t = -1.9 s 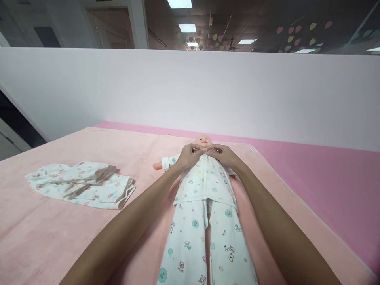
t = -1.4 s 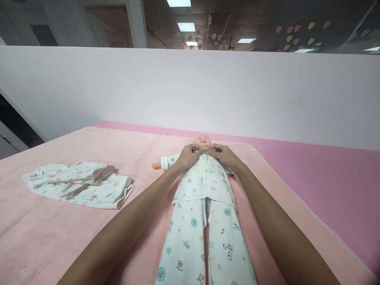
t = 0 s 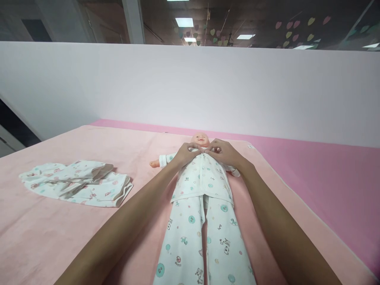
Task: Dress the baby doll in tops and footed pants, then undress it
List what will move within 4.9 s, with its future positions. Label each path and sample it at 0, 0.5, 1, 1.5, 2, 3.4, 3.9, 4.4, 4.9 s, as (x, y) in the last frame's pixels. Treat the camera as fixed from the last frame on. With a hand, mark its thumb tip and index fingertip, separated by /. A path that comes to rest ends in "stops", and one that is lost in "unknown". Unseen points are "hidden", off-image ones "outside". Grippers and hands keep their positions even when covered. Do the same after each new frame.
left hand: (204, 150)/(203, 151) (205, 148)/(204, 152) (205, 148)/(203, 151) (204, 147)/(203, 148) (203, 147)/(198, 149) (200, 145)/(199, 145) stops
right hand: (205, 151)/(208, 153) (206, 149)/(203, 148) (205, 149)/(205, 149) (202, 147)/(205, 147) (202, 147)/(204, 147) (202, 146)/(204, 149) (203, 147)/(203, 149) (202, 147)/(205, 145) (206, 144)/(206, 143)

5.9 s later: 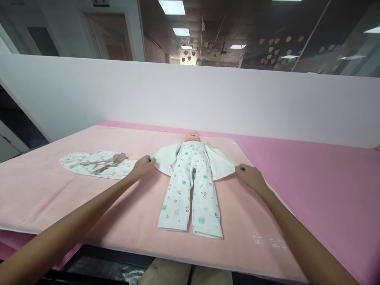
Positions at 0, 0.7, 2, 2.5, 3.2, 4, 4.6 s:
white baby pants with teal print: (190, 178) (190, 178) (189, 189) (190, 204) (188, 214) (190, 230) hidden
left hand: (155, 159)/(153, 163) (177, 144)/(174, 147) (186, 167)/(179, 163) (186, 187)/(179, 175) (182, 216)/(178, 190) (178, 232)/(168, 225) (157, 203)/(150, 191)
right hand: (237, 168)/(242, 174) (209, 145)/(209, 145) (201, 172)/(208, 167) (197, 190)/(206, 175) (198, 216)/(203, 191) (205, 225)/(212, 227) (277, 242)/(258, 202)

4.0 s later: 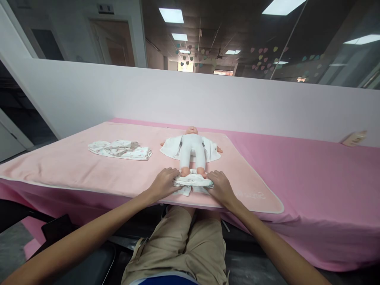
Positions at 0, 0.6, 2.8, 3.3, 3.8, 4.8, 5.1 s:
white baby top with teal print: (207, 148) (207, 148) (207, 148) (181, 155) (178, 155) (179, 151) (179, 149)
white baby pants with teal print: (192, 181) (192, 180) (109, 162) stops
left hand: (185, 184)/(178, 181) (184, 136)/(176, 141) (104, 148)/(107, 145) (181, 142)/(179, 137) (176, 140)/(176, 139) unknown
right hand: (202, 182)/(206, 184) (222, 140)/(223, 142) (189, 145)/(189, 143) (183, 139)/(182, 137) (181, 142)/(181, 138) (186, 135)/(187, 131) (202, 138)/(201, 137)

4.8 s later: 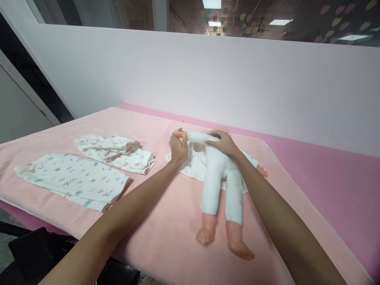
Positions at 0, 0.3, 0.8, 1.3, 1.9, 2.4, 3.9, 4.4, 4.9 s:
baby doll: (220, 158) (218, 157) (218, 164) (214, 163) (208, 156) (214, 156) outside outside outside
white baby top with teal print: (194, 164) (195, 165) (242, 175) (243, 174) (236, 171) (275, 191) stops
right hand: (209, 141)/(210, 134) (235, 150)/(232, 147) (239, 158)/(237, 152) (247, 161)/(243, 153) (246, 161)/(243, 154) (263, 150)/(251, 149) outside unknown

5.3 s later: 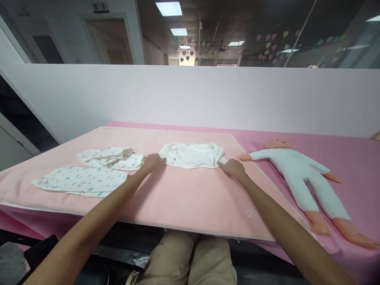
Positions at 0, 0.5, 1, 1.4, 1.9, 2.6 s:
white baby top with teal print: (191, 155) (189, 172) (186, 224) (172, 215) (187, 187) (185, 171)
left hand: (168, 160)/(161, 162) (153, 164)/(150, 167) (160, 189)/(156, 191) (173, 190)/(177, 186) (181, 170)/(188, 171) (185, 145)/(188, 139)
right hand: (219, 163)/(226, 167) (237, 171)/(239, 177) (229, 194)/(235, 187) (214, 193)/(210, 185) (204, 173)/(205, 171) (208, 146)/(206, 138)

